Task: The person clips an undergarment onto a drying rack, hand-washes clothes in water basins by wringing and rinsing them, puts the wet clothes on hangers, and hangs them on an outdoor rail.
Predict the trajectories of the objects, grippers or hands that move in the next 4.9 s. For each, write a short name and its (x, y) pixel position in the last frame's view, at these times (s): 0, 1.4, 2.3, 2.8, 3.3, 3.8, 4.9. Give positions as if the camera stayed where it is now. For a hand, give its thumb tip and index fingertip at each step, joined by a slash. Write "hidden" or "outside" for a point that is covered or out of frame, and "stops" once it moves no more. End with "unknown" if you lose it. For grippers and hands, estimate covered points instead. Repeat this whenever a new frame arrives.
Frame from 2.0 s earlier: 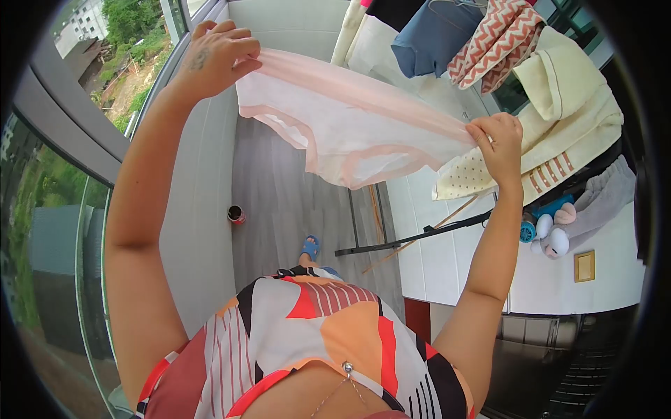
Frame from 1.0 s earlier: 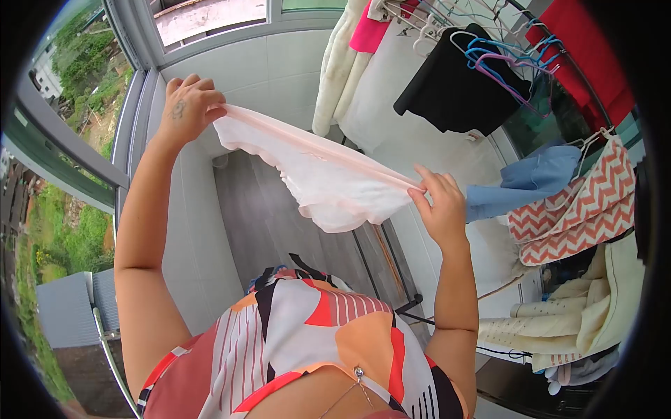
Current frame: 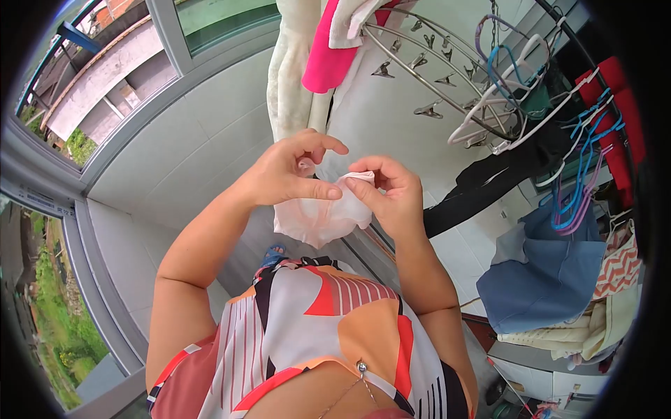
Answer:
pale pink underwear: (325, 209) (374, 164) (343, 152) (330, 149) (336, 134) (345, 157) (325, 116)
round metal clip hanger: (440, 68) (437, 62) (430, 63) (430, 63) (432, 69) (459, 92) (461, 104)
left hand: (339, 195)/(338, 160) (410, 112)/(418, 115) (312, 131)/(331, 106) (300, 105)/(305, 105) (321, 90)/(325, 90) (329, 101)/(336, 100) (321, 51)/(324, 53)
right hand: (352, 182)/(354, 170) (448, 117)/(435, 111) (320, 137)/(326, 131) (311, 121)/(326, 111) (354, 34)/(368, 26) (371, 54)/(377, 49) (361, 45)/(380, 47)

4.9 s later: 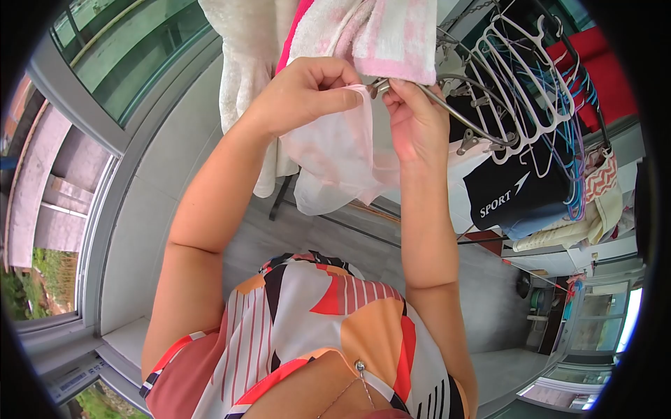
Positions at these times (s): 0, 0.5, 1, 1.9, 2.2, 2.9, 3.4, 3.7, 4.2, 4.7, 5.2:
pale pink underwear: (346, 152) (351, 154) (376, 141) hidden hidden hidden hidden hidden hidden hidden hidden
round metal clip hanger: (456, 94) (446, 87) (421, 77) hidden hidden hidden hidden hidden hidden hidden hidden
left hand: (358, 98)/(357, 97) (359, 78)/(358, 74) (309, 184)/(309, 177) (470, 305)/(469, 301) (514, 314)/(513, 313) (535, 297)/(534, 294) (552, 308)/(552, 306) (552, 325)/(551, 324) (555, 302)/(554, 301) (566, 323)/(565, 322) (561, 329)/(560, 329)
right hand: (395, 80)/(409, 75) (376, 104)/(389, 72) (414, 287)/(414, 275) (482, 339)/(481, 336) (477, 361)/(475, 361) (526, 347)/(525, 347) (515, 356)/(513, 357) (517, 355)/(514, 355) (560, 333)/(559, 333) (557, 341)/(557, 341) (548, 331)/(550, 331)

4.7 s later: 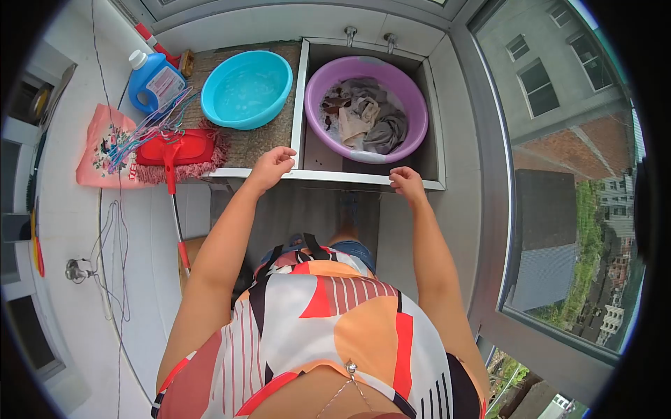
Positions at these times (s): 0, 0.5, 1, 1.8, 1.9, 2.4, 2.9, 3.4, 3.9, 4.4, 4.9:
beige underwear: (356, 122) (352, 124) (333, 113) (349, 112) (351, 107) (361, 122) (356, 96) (366, 102) (356, 121) (345, 81) (350, 127)
black patterned underwear: hidden (343, 103) (343, 103) (343, 105) (343, 105) (351, 109) (357, 100) (357, 90) (349, 106) (357, 76) (344, 111)
left hand: (293, 163)/(295, 156) (334, 136)/(334, 134) (339, 115)/(346, 118) (332, 102)/(331, 116) (337, 93)/(348, 104) (338, 110)/(328, 106) (347, 93)/(355, 106) (345, 87)/(345, 90) (349, 123)/(346, 113) (347, 72)/(355, 75) (346, 131)/(339, 129)
right hand: (391, 176)/(391, 173) (340, 140)/(340, 123) (336, 95)/(334, 87) (350, 109)/(355, 106) (343, 102)/(349, 97) (363, 119)/(366, 110) (355, 95)/(363, 92) (370, 83)/(376, 79) (361, 112)/(363, 109) (346, 73)/(354, 69) (357, 120)/(363, 112)

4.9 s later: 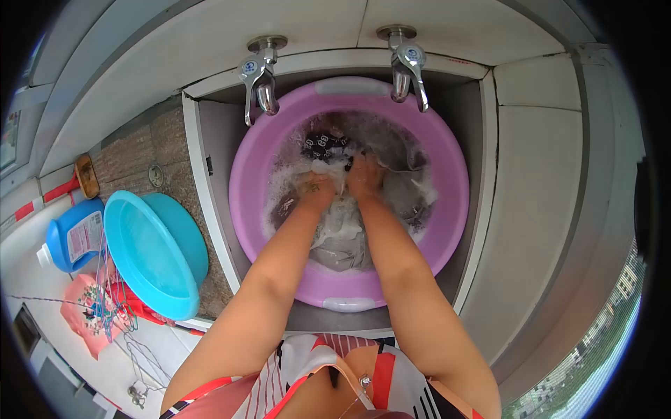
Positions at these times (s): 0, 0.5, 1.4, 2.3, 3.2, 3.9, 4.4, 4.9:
beige underwear: (338, 173) (338, 203) (344, 162) (341, 295) (273, 378) (144, 278) (139, 242) (113, 291)
black patterned underwear: (325, 145) (285, 203) hidden (332, 253) (312, 378) (128, 252) (130, 265) (134, 280)
left hand: (334, 175)/(324, 165) (290, 159)/(313, 151) (335, 174)/(328, 162) (301, 238)/(332, 204) (286, 406)/(258, 418) (137, 279)/(117, 269) (155, 263)/(143, 247) (90, 288)/(98, 275)
right hand: (345, 176)/(355, 151) (263, 272)/(280, 250) (358, 148)/(364, 142) (381, 265)/(369, 223) (282, 336)/(254, 331) (145, 268)/(118, 240) (148, 244)/(137, 233) (109, 257)/(94, 251)

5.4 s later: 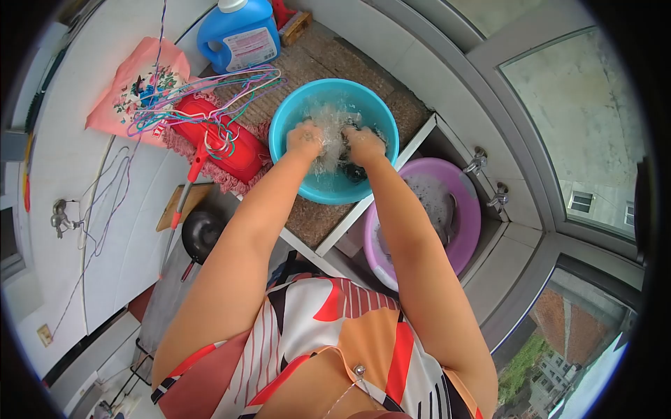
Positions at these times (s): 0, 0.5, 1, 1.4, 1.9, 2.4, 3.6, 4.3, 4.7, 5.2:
beige underwear: (325, 136) (344, 98) (325, 126) (316, 131) (315, 123) (323, 118) (324, 172) stops
black patterned underwear: (354, 159) (409, 130) (370, 144) (362, 130) (371, 128) (347, 152) (396, 127) (327, 129) (334, 129) (326, 149)
left hand: (317, 131)/(323, 122) (324, 41)/(352, 25) (325, 135)/(306, 121) (311, 104)/(321, 104) (321, 98)/(314, 79) (328, 146)/(325, 134) (341, 113)/(359, 123) (336, 64)/(340, 47) (311, 94)/(315, 102) (353, 116)/(378, 103)
right hand: (354, 151)/(347, 132) (407, 93)/(403, 55) (346, 153)/(343, 133) (368, 114)/(359, 94) (385, 102)/(375, 67) (354, 147)/(351, 131) (455, 68)/(449, 59) (359, 143)/(367, 127) (420, 101)/(408, 102) (377, 123)/(376, 85)

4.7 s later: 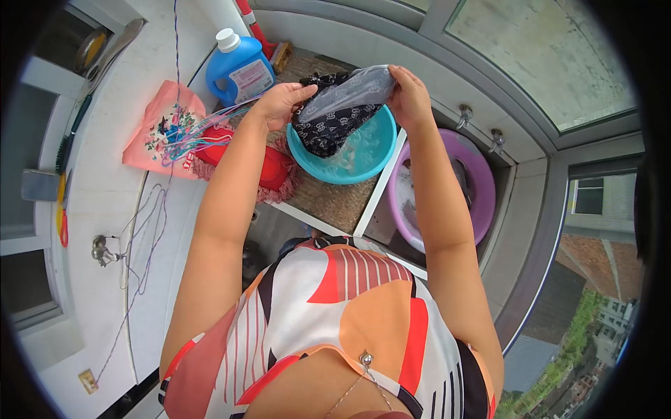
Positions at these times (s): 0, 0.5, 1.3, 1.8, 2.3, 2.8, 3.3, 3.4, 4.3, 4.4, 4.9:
black patterned underwear: (338, 108) (336, 116) (345, 86) (341, 122) (345, 131) (338, 106) (314, 82) (314, 83) (337, 129) (337, 125) (342, 121)
left hand: (314, 89)/(318, 95) (346, 87)/(360, 77) (294, 58)/(306, 60) (335, 123)/(333, 105) (338, 120)/(336, 110) (338, 99)/(346, 111) (311, 50)/(334, 53) (309, 50)/(333, 51) (322, 142)/(313, 115) (333, 155)/(335, 124) (343, 134)/(322, 104)
right hand: (388, 68)/(381, 72) (363, 87)/(354, 64) (409, 70)/(400, 72) (345, 117)/(353, 110) (351, 118)/(353, 118) (329, 76)/(322, 69) (364, 98)/(372, 71) (353, 102)/(346, 78) (354, 116)/(349, 110) (351, 138)/(347, 131) (343, 102)/(340, 95)

